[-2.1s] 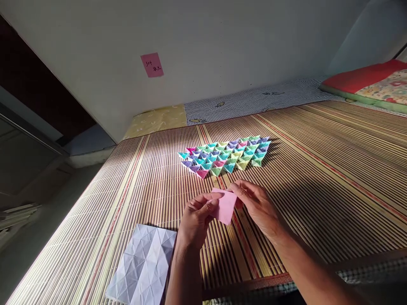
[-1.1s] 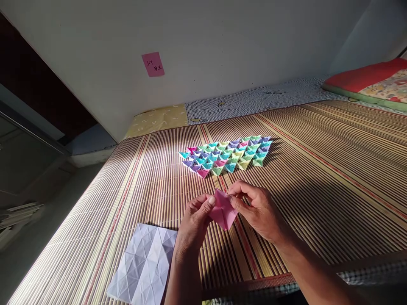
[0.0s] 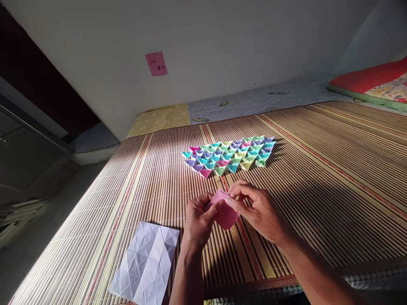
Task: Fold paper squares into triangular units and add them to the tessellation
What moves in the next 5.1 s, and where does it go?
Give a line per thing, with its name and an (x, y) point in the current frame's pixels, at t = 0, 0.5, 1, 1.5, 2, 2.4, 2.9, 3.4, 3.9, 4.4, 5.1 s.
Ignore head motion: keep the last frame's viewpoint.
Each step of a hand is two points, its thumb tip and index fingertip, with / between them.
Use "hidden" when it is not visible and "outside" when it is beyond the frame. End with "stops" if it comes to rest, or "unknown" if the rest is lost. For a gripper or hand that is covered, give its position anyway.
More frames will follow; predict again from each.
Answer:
pink origami paper: (225, 209) (223, 207) (224, 208) (224, 208) (227, 208) (228, 207) (232, 208) (229, 206) (222, 201) (232, 206) (237, 202)
left hand: (226, 201)/(222, 209) (226, 198)/(220, 203) (224, 196)/(216, 203) (225, 196)/(216, 202) (229, 197)/(218, 200) (232, 198)/(219, 194) (241, 204)/(230, 211) (234, 201)/(229, 207) (222, 195)/(220, 199) (236, 199)/(230, 208) (228, 201)/(221, 205)
right hand: (227, 197)/(233, 205) (226, 197)/(232, 208) (228, 196)/(234, 208) (229, 196)/(235, 207) (228, 194)/(232, 205) (229, 194)/(233, 199) (232, 189)/(233, 197) (226, 196)/(228, 200) (235, 187)/(235, 195) (230, 192)/(232, 202) (228, 200)/(232, 205)

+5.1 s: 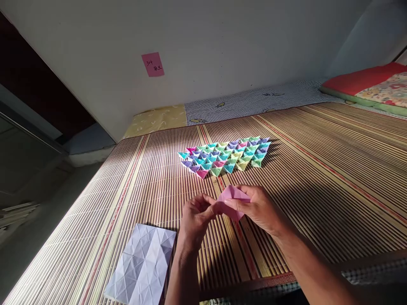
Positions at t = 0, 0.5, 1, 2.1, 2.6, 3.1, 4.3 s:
pink origami paper: (233, 202) (229, 191) (226, 199) (222, 197) (220, 196) stops
left hand: (224, 201)/(217, 205) (231, 201)/(225, 206) (207, 191)/(210, 202) (224, 198)/(222, 199) (225, 198)/(221, 198) (228, 200)/(225, 201) (227, 198)/(221, 199)
right hand: (224, 200)/(228, 205) (225, 192)/(221, 189) (222, 202)/(218, 203) (226, 195)/(231, 203) (227, 193)/(231, 193) (228, 194)/(229, 196) (227, 192)/(231, 203)

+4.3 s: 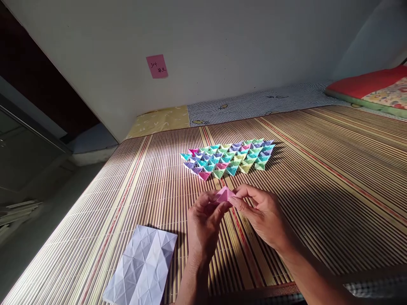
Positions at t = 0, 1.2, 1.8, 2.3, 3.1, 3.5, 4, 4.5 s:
pink origami paper: (224, 196) (222, 200) (227, 202) (227, 208) (221, 198) (222, 199) (225, 199) (229, 199)
left hand: (231, 201)/(225, 202) (231, 202)/(220, 201) (240, 208)/(230, 205) (242, 212)/(234, 216) (222, 199)/(221, 206) (224, 200)/(223, 209) (215, 193)/(230, 210) (225, 199)/(224, 202)
right hand: (230, 195)/(234, 207) (229, 197)/(232, 209) (231, 194)/(234, 200) (227, 200)/(231, 206) (224, 201)/(230, 210) (223, 202)/(232, 216) (226, 197)/(229, 206) (224, 203)/(230, 212)

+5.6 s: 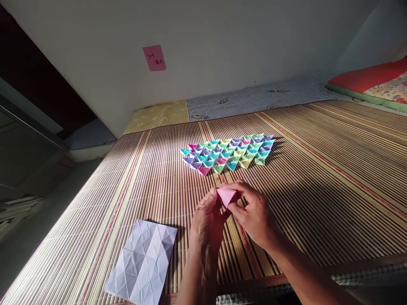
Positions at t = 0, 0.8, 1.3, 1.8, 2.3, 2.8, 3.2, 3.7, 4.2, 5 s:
pink origami paper: (226, 197) (223, 200) (219, 197) (231, 199) (229, 200) (238, 208) (234, 201) (232, 204) (226, 203) (215, 202)
left hand: (216, 186)/(223, 186) (220, 188)/(222, 189) (231, 195)/(220, 184) (242, 202)/(245, 207) (239, 197)/(247, 208) (234, 197)/(251, 217) (231, 190)/(244, 207) (233, 197)/(227, 207) (226, 193)/(220, 200) (215, 193)/(212, 198)
right hand: (232, 199)/(220, 192) (228, 197)/(216, 191) (223, 193)/(218, 193) (230, 188)/(230, 195) (231, 186)/(232, 194) (228, 187)/(231, 200) (229, 185)/(234, 200) (228, 186)/(228, 198) (226, 189)/(222, 190) (221, 204)/(213, 205)

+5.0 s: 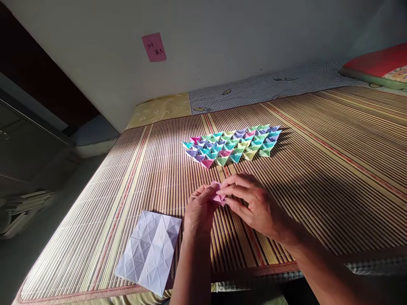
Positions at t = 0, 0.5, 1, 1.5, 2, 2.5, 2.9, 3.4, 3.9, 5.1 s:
pink origami paper: (218, 193) (220, 195) (223, 197) (226, 198) (226, 199) (227, 199) (228, 198) (225, 195) (228, 195) (227, 198)
left hand: (218, 184)/(215, 189) (225, 185)/(222, 190) (226, 185)/(227, 193) (228, 187)/(231, 194) (225, 185)/(232, 197) (231, 188)/(233, 193) (229, 185)/(233, 194) (224, 182)/(226, 193) (227, 184)/(230, 191) (224, 184)/(223, 191)
right hand: (225, 195)/(216, 196) (223, 194)/(221, 201) (228, 192)/(229, 200) (230, 192)/(231, 198) (229, 192)/(230, 195) (229, 189)/(231, 195) (231, 184)/(234, 190) (223, 188)/(230, 200) (221, 190)/(232, 202) (224, 191)/(235, 203)

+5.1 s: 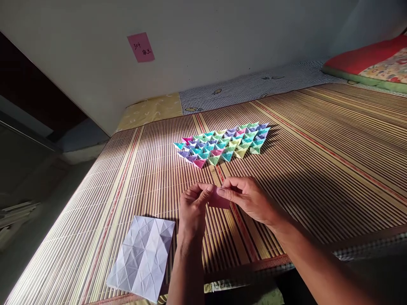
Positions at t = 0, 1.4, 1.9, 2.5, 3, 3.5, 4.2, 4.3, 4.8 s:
pink origami paper: (219, 197) (215, 179) (215, 177) (218, 179) (217, 180) (219, 183) (216, 187) (216, 188) (219, 190)
left hand: (215, 184)/(214, 191) (212, 184)/(212, 181) (214, 183)/(213, 184) (214, 181)/(214, 179) (218, 181)/(215, 182) (218, 182)/(217, 186) (218, 183)/(218, 188) (213, 181)/(214, 188) (217, 183)/(217, 192)
right hand: (215, 191)/(226, 202) (225, 180)/(218, 182) (220, 179)/(222, 183) (220, 179)/(223, 184) (220, 180)/(222, 185) (222, 180)/(224, 187) (220, 184)/(223, 186) (220, 181)/(222, 185) (223, 178)/(224, 189)

